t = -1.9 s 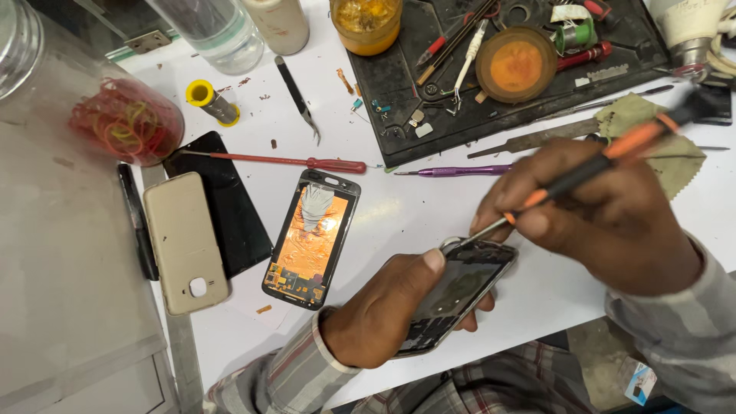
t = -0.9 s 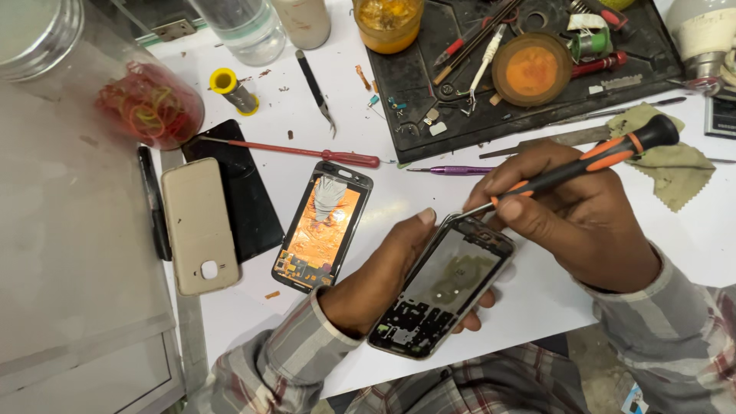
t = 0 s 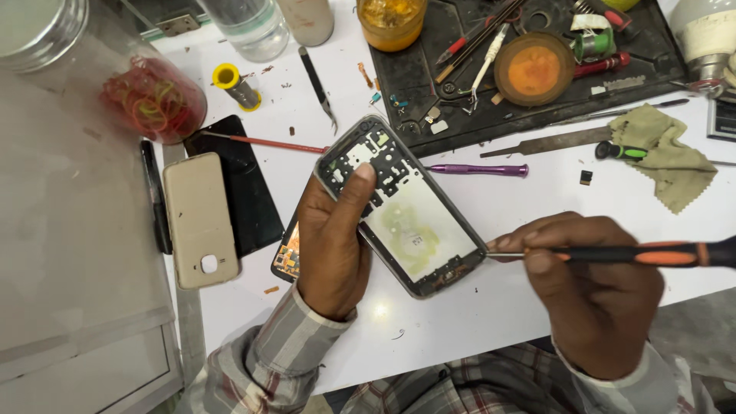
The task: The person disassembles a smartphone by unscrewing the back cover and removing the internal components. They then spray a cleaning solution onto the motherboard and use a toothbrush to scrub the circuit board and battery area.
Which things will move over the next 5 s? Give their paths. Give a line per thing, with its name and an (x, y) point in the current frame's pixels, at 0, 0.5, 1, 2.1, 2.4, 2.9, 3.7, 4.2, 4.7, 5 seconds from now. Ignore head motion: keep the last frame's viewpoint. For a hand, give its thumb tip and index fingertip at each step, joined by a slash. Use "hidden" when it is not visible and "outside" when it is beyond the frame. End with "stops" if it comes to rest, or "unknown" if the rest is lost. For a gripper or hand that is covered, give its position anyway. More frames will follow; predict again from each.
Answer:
opened smartphone body: (400, 208) (398, 229) (412, 241) (408, 244) (412, 250) (415, 240) (416, 253) stops
orange and black screwdriver: (615, 254) (594, 225) (575, 277) (553, 263) (549, 199) (568, 254) (568, 278) (544, 292) (538, 286) (536, 288)
left hand: (364, 170)/(375, 153) (383, 187)/(392, 175) (402, 204)/(410, 196) (398, 203)/(404, 191) (418, 208)/(420, 196) (428, 211)/(383, 172) (459, 240)/(400, 193) (454, 232)/(408, 197) (448, 234)/(423, 197) (447, 233)/(421, 200)
right hand: (540, 254)/(537, 244) (540, 225)/(545, 211) (500, 243)/(520, 225) (473, 234)/(493, 217) (516, 204)/(503, 202) (497, 235)/(513, 219) (491, 241)/(518, 223) (476, 244)/(497, 231) stops

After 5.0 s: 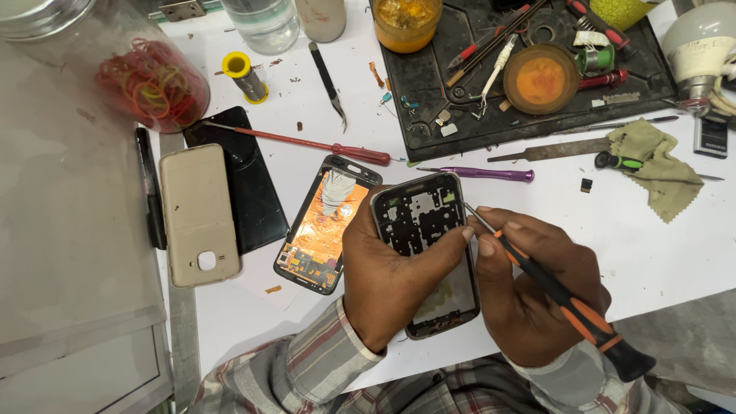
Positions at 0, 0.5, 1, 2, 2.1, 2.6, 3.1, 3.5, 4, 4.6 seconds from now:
opened smartphone body: (428, 253) (431, 259) (432, 259) (442, 241) (442, 241) (445, 241) (447, 242) (452, 246) (448, 247) (445, 247)
orange and black screwdriver: (554, 289) (555, 299) (574, 200) (605, 294) (604, 302) (619, 247) (609, 249) (627, 281) (633, 312) (571, 307)
left hand: (464, 233)/(437, 199) (465, 243)/(432, 217) (478, 253)/(440, 209) (487, 253)/(394, 158) (489, 248)/(398, 150) (492, 253)/(415, 156) (489, 254)/(415, 158) (496, 264)/(416, 163) (491, 258)/(424, 166) (491, 249)/(419, 164)
right hand: (488, 244)/(513, 230) (489, 249)/(520, 234) (535, 198)/(528, 195) (534, 241)/(561, 238) (530, 253)/(562, 244) (560, 228)/(561, 225) (554, 233)/(558, 225) (565, 251)/(578, 241) (567, 266)/(591, 247) (509, 249)/(545, 239)

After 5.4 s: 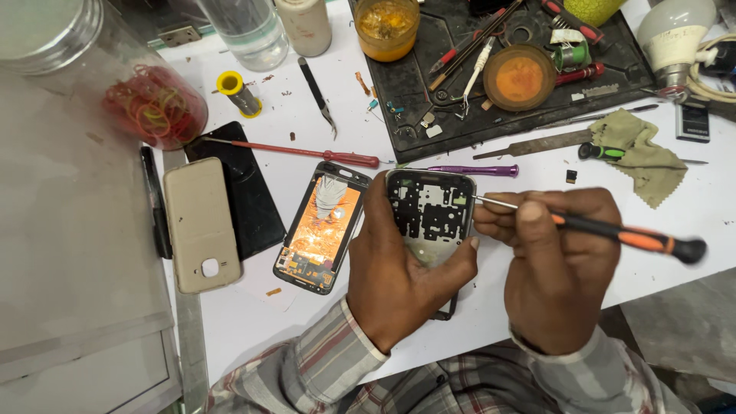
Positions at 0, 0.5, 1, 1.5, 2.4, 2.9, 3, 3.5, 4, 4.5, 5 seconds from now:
opened smartphone body: (428, 240) (429, 241) (430, 240) (433, 244) (395, 221) (390, 210) (392, 206) (374, 203) (367, 203) (349, 201) (385, 181)
orange and black screwdriver: (589, 225) (544, 280) (568, 197) (605, 222) (539, 359) (526, 250) (518, 246) (512, 283) (502, 302) (436, 335) (550, 299)
left hand: (469, 243)/(396, 172) (467, 243)/(402, 176) (471, 239)/(399, 167) (464, 237)/(413, 181) (410, 185)/(406, 177) (389, 185)/(407, 173) (377, 186)/(425, 182) (369, 170)/(401, 162) (334, 162)/(394, 162) (310, 163)/(366, 158) (350, 141)/(414, 137)
right hand: (537, 209)/(544, 206) (488, 232)/(514, 229) (537, 188)/(528, 187) (546, 205)/(546, 201) (465, 318)/(486, 307) (485, 257)/(477, 262) (482, 250)/(475, 251) (449, 280)/(453, 269) (457, 289)/(453, 276) (409, 306)/(410, 295) (486, 290)/(481, 275)

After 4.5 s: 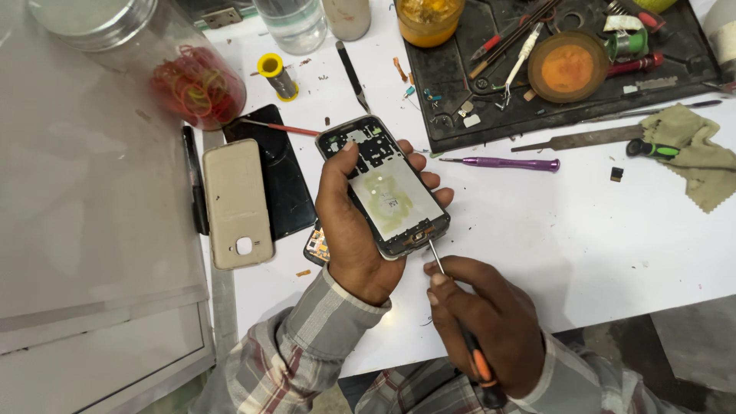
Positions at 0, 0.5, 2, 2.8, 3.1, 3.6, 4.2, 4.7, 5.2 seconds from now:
opened smartphone body: (383, 187) (422, 169) (409, 176) (438, 175) (425, 171) (516, 163) (509, 189) (494, 202) (497, 210)
orange and black screwdriver: (465, 327) (590, 299) (474, 321) (589, 316) (604, 288) outside (685, 198) (687, 184) (722, 196)
left hand: (347, 148)/(403, 145) (390, 126)/(454, 125) (355, 142)/(431, 130) (353, 134)/(485, 133) (368, 133)/(454, 108) (474, 173)/(478, 143) (537, 237)/(481, 136) (511, 225)/(466, 154) (509, 235)/(461, 171)
right hand: (437, 296)/(440, 285) (521, 285)/(516, 270) (442, 293)/(451, 282) (525, 300)/(510, 286) (536, 281)/(525, 268) (694, 140)/(673, 139) (610, 182)/(605, 167) (622, 178)/(597, 173) (645, 195)/(619, 192)

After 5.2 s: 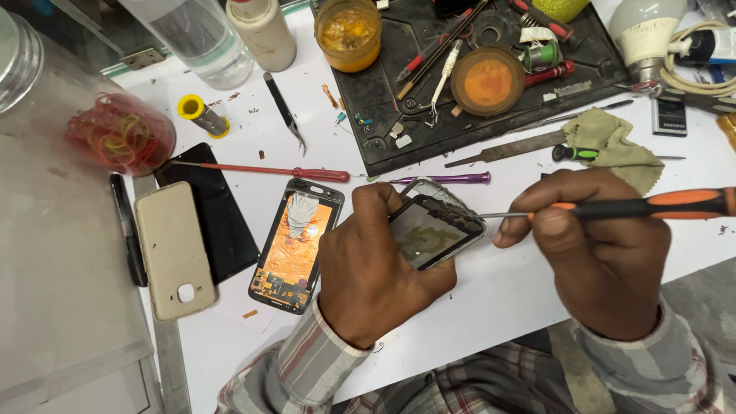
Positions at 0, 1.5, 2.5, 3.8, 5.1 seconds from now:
opened smartphone body: (428, 232) (404, 249) (392, 246) (401, 235) (391, 233)
orange and black screwdriver: (615, 209) (632, 174) (581, 180) (563, 185) (569, 186)
left hand: (444, 255)/(388, 198) (425, 267)/(409, 192) (326, 177)/(431, 195) (343, 173)/(427, 187) (322, 171)/(417, 184)
right hand: (548, 213)/(532, 208) (602, 171)/(560, 192) (549, 178)/(530, 195) (559, 178)/(541, 197) (548, 182)/(533, 201)

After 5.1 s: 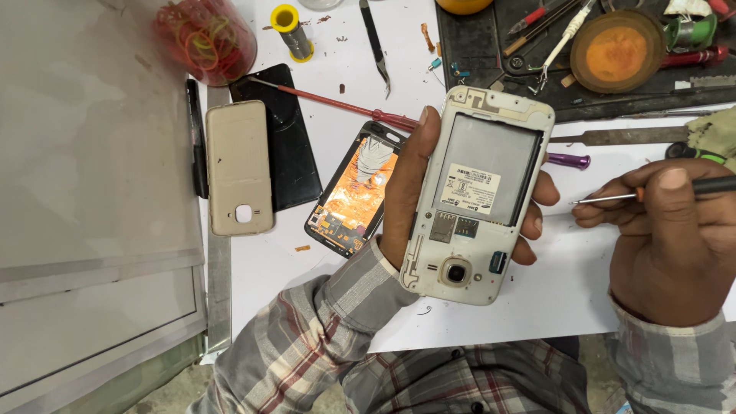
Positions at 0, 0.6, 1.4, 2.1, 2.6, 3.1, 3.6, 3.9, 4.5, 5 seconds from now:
opened smartphone body: (477, 197) (479, 200) (485, 202) (490, 223) (526, 215) (517, 219) (512, 221) (515, 226) (510, 222) (518, 236)
orange and black screwdriver: (696, 187) (695, 186) (698, 187) (719, 189) outside outside (713, 328) outside outside (735, 354)
left hand: (416, 115)/(523, 149) (417, 117)/(528, 151) (431, 125)/(530, 161) (512, 176)/(533, 167) (569, 267)/(526, 155) (559, 255)/(498, 170) (554, 248)/(492, 174) (557, 256)/(493, 179) (554, 254)/(482, 183) (570, 260)/(492, 196)
right hand: (672, 179)/(638, 197) (666, 175)/(630, 196) (663, 179)/(634, 192) (663, 184)/(629, 196) (711, 214)/(679, 203) (648, 230)/(641, 214) (589, 254)/(616, 239) (613, 217)/(606, 218) (671, 246)/(673, 230) (612, 275)/(634, 259)

